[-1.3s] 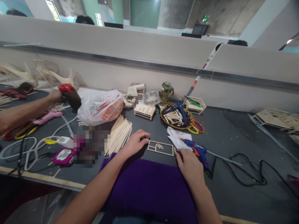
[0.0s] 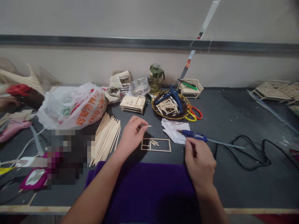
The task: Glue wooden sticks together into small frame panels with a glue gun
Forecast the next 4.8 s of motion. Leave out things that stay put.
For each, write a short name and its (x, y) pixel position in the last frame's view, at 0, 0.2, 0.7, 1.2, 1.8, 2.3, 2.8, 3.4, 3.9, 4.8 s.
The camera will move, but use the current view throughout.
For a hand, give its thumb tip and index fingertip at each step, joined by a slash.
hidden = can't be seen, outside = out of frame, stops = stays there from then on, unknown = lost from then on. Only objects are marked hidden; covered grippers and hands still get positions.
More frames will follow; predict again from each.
blue hot glue gun: (195, 137) (195, 137) (197, 137) (210, 136) (183, 137) stops
short wooden stick: (148, 126) (137, 117) (147, 127) (151, 129) (153, 132) stops
left hand: (147, 127)/(149, 128) (137, 120)/(138, 118) (146, 129)/(147, 128) (149, 132)/(150, 132) (150, 134)/(152, 134) (151, 134)/(152, 134) (151, 133)/(152, 133) (152, 133)/(153, 133) (152, 132)/(155, 134) (154, 135)/(153, 135)
right hand: (189, 144)/(187, 140) (204, 144)/(208, 140) (200, 142)/(202, 145) (202, 142)/(200, 140) (179, 145)/(176, 150) (179, 145)/(178, 152) (180, 145)/(179, 152) (180, 146)/(178, 153) stops

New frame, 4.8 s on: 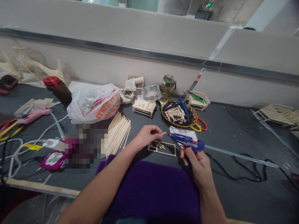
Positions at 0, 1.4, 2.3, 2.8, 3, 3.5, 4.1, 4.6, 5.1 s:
blue hot glue gun: (189, 143) hidden (203, 147) stops
short wooden stick: (164, 133) (163, 134) (170, 148) (172, 150) stops
left hand: (164, 137)/(163, 136) (160, 136)/(161, 137) (166, 146)/(167, 149) (169, 149)/(168, 151) (169, 148)/(168, 151) (170, 149)/(169, 152) (170, 149)/(169, 152) (170, 150)/(169, 152) (157, 138)/(157, 135)

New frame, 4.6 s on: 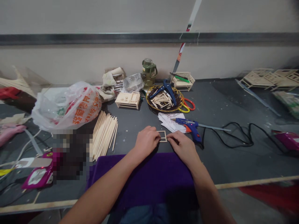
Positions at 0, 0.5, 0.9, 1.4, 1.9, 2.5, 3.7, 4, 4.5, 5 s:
left hand: (160, 138)/(160, 140) (144, 130)/(145, 127) (141, 142)/(143, 133) (140, 140)/(142, 133) (141, 138)/(141, 133) stops
right hand: (170, 139)/(167, 139) (166, 142)/(161, 140) (164, 144)/(159, 139) (166, 142)/(160, 138) (170, 138)/(165, 135) (172, 137)/(168, 135) (171, 138)/(167, 137) (170, 139)/(167, 139) (168, 139)/(164, 138) (169, 139)/(164, 138)

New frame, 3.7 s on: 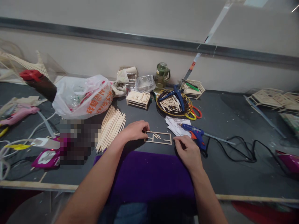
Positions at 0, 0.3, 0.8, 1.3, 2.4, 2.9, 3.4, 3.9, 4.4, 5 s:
left hand: (147, 136)/(148, 132) (146, 136)/(148, 132) (146, 136)/(148, 132) (146, 136)/(148, 132) (146, 136)/(148, 132) (146, 136)/(148, 132) (145, 136)/(148, 133) (145, 137)/(148, 133) (146, 137)/(147, 133) (144, 120)/(146, 120)

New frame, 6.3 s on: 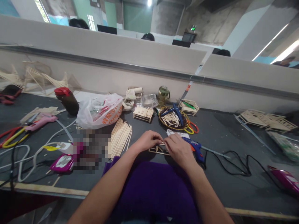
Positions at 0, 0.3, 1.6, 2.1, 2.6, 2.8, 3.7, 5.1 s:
blue hot glue gun: (196, 147) (195, 147) (205, 140) (202, 145) (208, 147) (198, 145) (189, 146) (189, 147)
short wooden stick: (161, 147) (161, 147) (161, 147) (166, 150) (166, 146) (164, 135) stops
left hand: (162, 142)/(164, 143) (158, 135)/(161, 135) (158, 136)/(158, 135) (164, 149)/(163, 149) (164, 144)/(164, 146) (165, 137)/(164, 137) (165, 135)/(165, 136) (165, 132)/(165, 138)
right hand: (168, 142)/(167, 143) (199, 146)/(201, 150) (202, 146)/(209, 145) (198, 150)/(201, 150) (201, 151)/(204, 147) (192, 151)/(191, 147) (185, 153)/(184, 155) (185, 154)/(184, 156)

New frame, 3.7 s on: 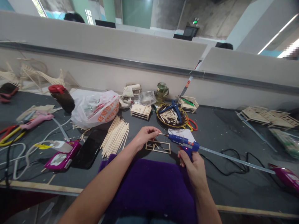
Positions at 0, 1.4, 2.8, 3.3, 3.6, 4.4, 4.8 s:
blue hot glue gun: (186, 144) (186, 145) (185, 145) (187, 149) (188, 151) (183, 153) (183, 153)
short wooden stick: (161, 133) (160, 133) (160, 135) (160, 135) (161, 139) (161, 145) (161, 145)
left hand: (161, 133)/(161, 134) (161, 130)/(162, 136) (160, 129)/(158, 140) (162, 134)/(161, 136) (162, 138)/(162, 137) (162, 142)/(163, 142) (162, 142)/(162, 142)

